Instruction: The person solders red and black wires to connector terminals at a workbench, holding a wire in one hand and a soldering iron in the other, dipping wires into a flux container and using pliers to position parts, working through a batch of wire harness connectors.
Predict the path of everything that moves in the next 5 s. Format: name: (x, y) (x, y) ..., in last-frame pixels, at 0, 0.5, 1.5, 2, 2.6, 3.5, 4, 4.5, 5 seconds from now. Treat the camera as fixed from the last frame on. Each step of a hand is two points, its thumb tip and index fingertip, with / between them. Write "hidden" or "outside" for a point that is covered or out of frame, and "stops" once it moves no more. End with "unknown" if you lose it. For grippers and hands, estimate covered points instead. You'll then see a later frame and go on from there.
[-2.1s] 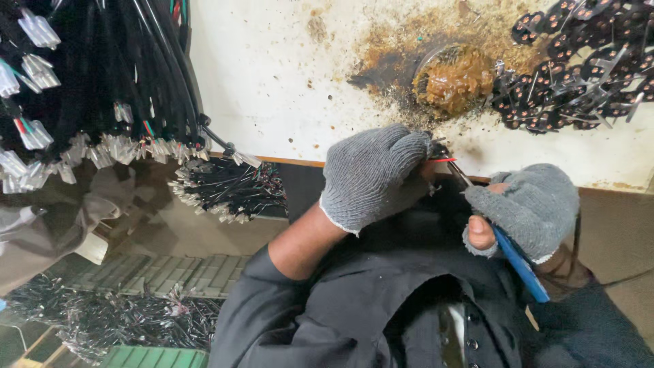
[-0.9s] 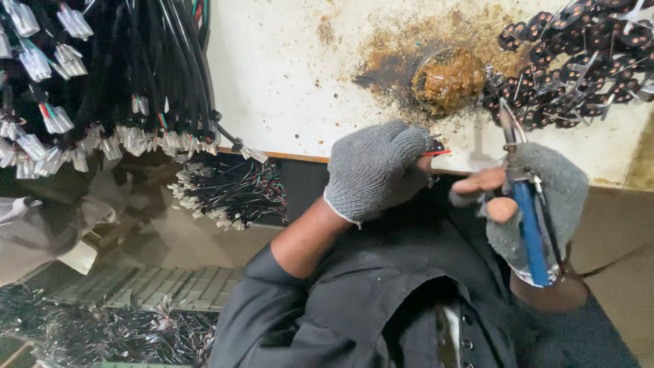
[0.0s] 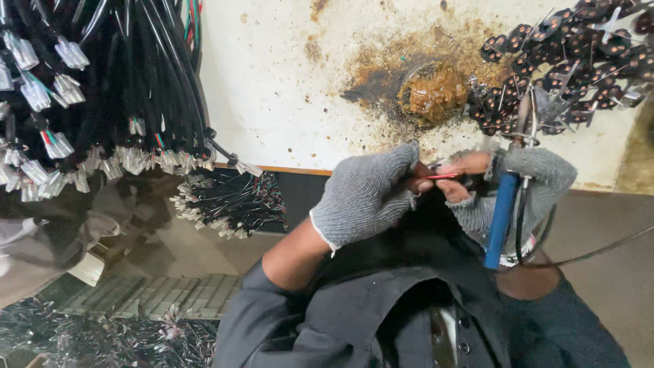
blue-handled soldering iron: (510, 179) (505, 189) (526, 226) (532, 178) (519, 169) (502, 203) (462, 191) (469, 182) (468, 183)
black cable with colored wires: (425, 178) (425, 190) (425, 212) (369, 120) (389, 81) (406, 196) (415, 191) (412, 166) (414, 164)
round black terminal disc: hidden hidden (445, 190) (375, 89) (405, 51) (430, 185) (419, 191) (419, 162) (420, 161)
left hand: (423, 189)/(412, 171) (411, 211)/(416, 194) (436, 227)/(426, 222) (387, 132)/(372, 135) (406, 87)/(393, 83) (417, 210)/(405, 203) (399, 222)/(394, 204) (409, 177)/(406, 168) (412, 173)/(410, 162)
right hand: (438, 182)/(450, 171) (439, 191)/(445, 185) (451, 228)/(460, 215) (464, 179)/(473, 168) (460, 162)/(487, 161) (441, 197)/(448, 164) (425, 182)/(430, 174) (430, 172)/(432, 156) (431, 169)/(432, 156)

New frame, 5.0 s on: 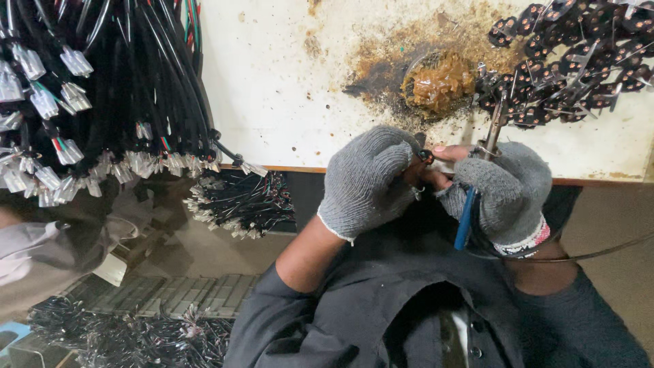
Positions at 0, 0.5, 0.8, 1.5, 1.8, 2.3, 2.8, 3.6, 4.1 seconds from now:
blue-handled soldering iron: (478, 179) (487, 227) (485, 224) (480, 232) (488, 228) (486, 231) (488, 225) (574, 176) (605, 190)
right hand: (438, 165)/(438, 150) (451, 221)/(461, 201) (455, 207)/(457, 195) (453, 214)/(449, 199) (458, 210)/(457, 200) (458, 209)/(452, 195) (465, 206)/(461, 197) (515, 141)/(540, 146) (527, 164)/(539, 165)

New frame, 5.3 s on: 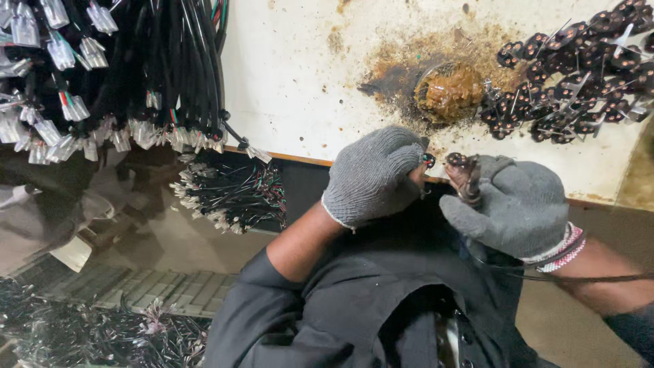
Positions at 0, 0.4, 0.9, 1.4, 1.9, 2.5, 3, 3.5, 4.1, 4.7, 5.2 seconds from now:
blue-handled soldering iron: (470, 199) (503, 185) (477, 178) (467, 184) (511, 181) (504, 178) (500, 175) (491, 167) (485, 171) (473, 173) (488, 177)
black cable with colored wires: (423, 163) (424, 163) (423, 163) (423, 163) (423, 163) (424, 164) (425, 162) (387, 182) hidden hidden hidden
black cable with colored wires: hidden hidden hidden hidden hidden hidden hidden hidden hidden (204, 58) (264, 117)
round black terminal disc: (457, 160) (454, 142) (452, 143) (452, 143) hidden hidden hidden hidden (436, 148) stops
left hand: (418, 164)/(416, 160) (422, 167)/(418, 161) (416, 168)/(417, 161) (419, 165)/(417, 159) (422, 169)/(419, 161) (418, 172)/(418, 161) (420, 180)/(418, 165) (370, 206)/(364, 168) (462, 258)/(499, 259) (224, 77)/(189, 56) (236, 143)/(246, 139)
right hand: (464, 206)/(440, 201) (463, 164)/(474, 150) (449, 161)/(456, 165) (441, 171)/(435, 166) (451, 169)/(492, 160) (445, 168)/(499, 164) (444, 162)/(479, 161) (437, 165)/(472, 159) (446, 162)/(446, 142) (429, 165)/(444, 146) (476, 152)/(455, 142)

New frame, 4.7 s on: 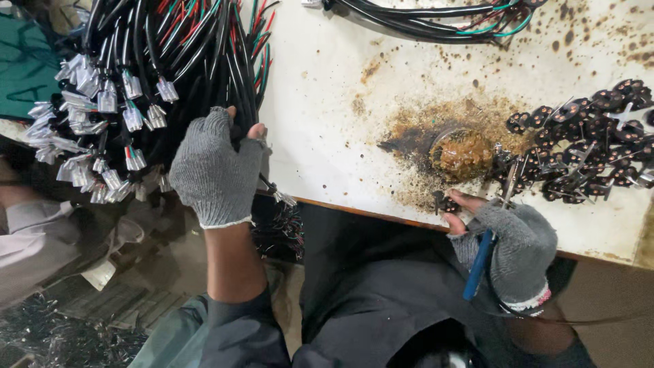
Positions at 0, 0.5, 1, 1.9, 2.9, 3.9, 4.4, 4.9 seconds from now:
blue-handled soldering iron: (490, 230) (505, 237) (499, 255) (534, 250) (534, 255) (501, 237) (512, 244) (496, 296)
black cable with colored wires: (245, 118) (296, 176) (434, 255) (449, 252) (430, 251) (421, 183) (424, 230) (432, 230)
left hand: (261, 133)/(233, 116) (271, 200)/(279, 195) (435, 268)/(431, 237) (442, 257)/(440, 253) (451, 256)/(438, 245) (443, 183)/(429, 179) (432, 238)/(424, 224) (429, 240)/(422, 223)
right hand: (447, 219)/(461, 203) (492, 213)/(472, 200) (443, 260)/(441, 244) (472, 246)/(497, 236) (468, 255)/(473, 249) (458, 223)/(474, 210) (445, 237)/(477, 234) (477, 271)/(477, 258)

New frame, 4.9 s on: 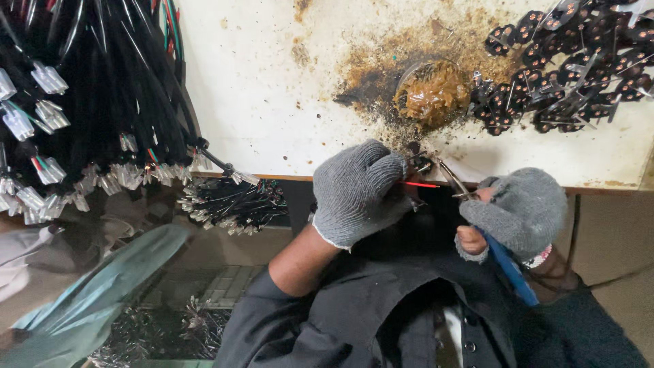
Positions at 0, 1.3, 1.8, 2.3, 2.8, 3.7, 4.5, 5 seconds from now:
blue-handled soldering iron: (486, 235) (482, 236) (477, 240) (518, 201) (493, 185) (513, 203) (544, 193) (553, 210)
black cable with colored wires: (409, 183) (411, 178) (411, 177) (412, 177) (409, 182) (414, 186) (442, 189) (359, 172)
round black terminal disc: (421, 164) (421, 164) (421, 164) (423, 163) (421, 166) (418, 145) (430, 145) (348, 122)
left hand: (408, 194)/(397, 178) (412, 194)/(403, 171) (413, 190)/(402, 172) (413, 184)/(402, 173) (411, 209)/(410, 177) (416, 196)/(418, 190) (430, 215)/(424, 187) (394, 180)/(378, 182)
right hand: (465, 213)/(465, 199) (455, 219)/(456, 208) (452, 227)/(453, 212) (468, 208)/(467, 194) (444, 183)/(448, 175) (457, 204)/(449, 190) (469, 196)/(482, 193) (466, 184)/(476, 179)

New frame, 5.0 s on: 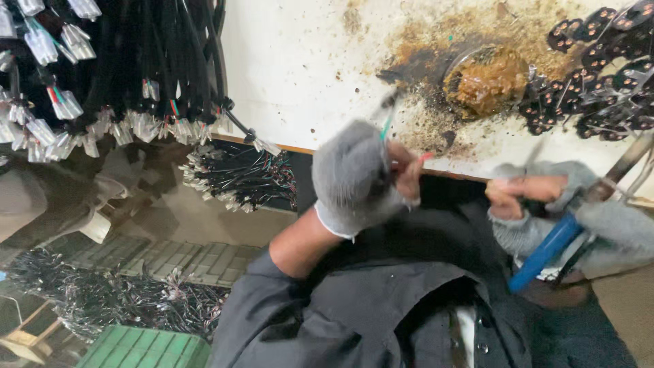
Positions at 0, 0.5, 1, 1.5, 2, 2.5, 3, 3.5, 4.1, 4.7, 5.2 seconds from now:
blue-handled soldering iron: (574, 220) (559, 191) (553, 190) (547, 216) (503, 183) (501, 187) (503, 231) (482, 239) (503, 237) (485, 238) (500, 233)
black cable with colored wires: (393, 153) (422, 110) (427, 108) (427, 200) (440, 157) (444, 157) stops
round black terminal disc: (391, 99) (426, 41) (429, 43) (470, 172) (449, 152) (449, 154) (451, 153) stops
left hand: (428, 166)/(412, 166) (450, 114)/(433, 113) (452, 113)/(436, 109) (451, 229)/(435, 224) (438, 174)/(432, 160) (435, 174)/(431, 156) (441, 169)/(434, 158) (442, 170)/(433, 159) (440, 177)/(434, 159) (444, 167)/(434, 157) (445, 163)/(432, 156)
right hand: (488, 185)/(498, 181) (486, 169)/(495, 166) (484, 167)/(493, 164) (482, 195)/(491, 167) (477, 164)/(470, 153) (466, 175)/(463, 148) (459, 226)/(479, 187) (467, 228)/(464, 220) (484, 219)/(475, 204) (462, 224)/(462, 213) (480, 209)/(478, 201)

